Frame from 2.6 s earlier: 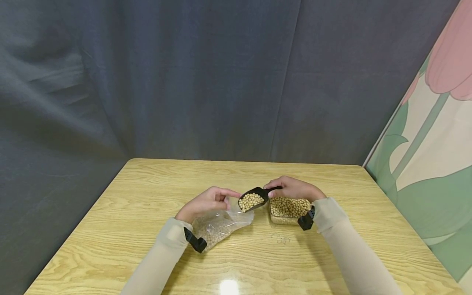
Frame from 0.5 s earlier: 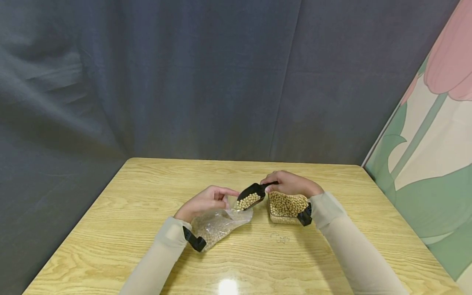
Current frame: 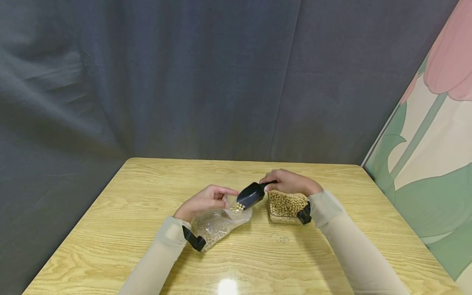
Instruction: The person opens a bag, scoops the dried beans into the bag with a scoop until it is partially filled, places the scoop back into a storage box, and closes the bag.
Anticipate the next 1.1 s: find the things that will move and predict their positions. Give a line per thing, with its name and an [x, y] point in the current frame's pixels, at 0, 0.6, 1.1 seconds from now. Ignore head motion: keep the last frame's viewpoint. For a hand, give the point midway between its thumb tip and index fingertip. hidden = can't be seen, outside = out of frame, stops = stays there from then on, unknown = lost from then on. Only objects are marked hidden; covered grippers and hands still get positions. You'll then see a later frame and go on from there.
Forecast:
black plastic scoop: [252, 194] [253, 192] [272, 186]
right hand: [266, 188] [268, 186] [286, 180]

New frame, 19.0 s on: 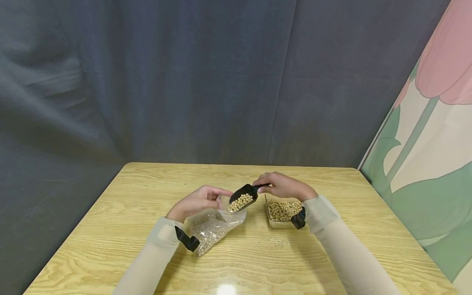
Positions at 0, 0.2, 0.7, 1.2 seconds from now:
right hand: [260, 189] [260, 189] [259, 189] [268, 184]

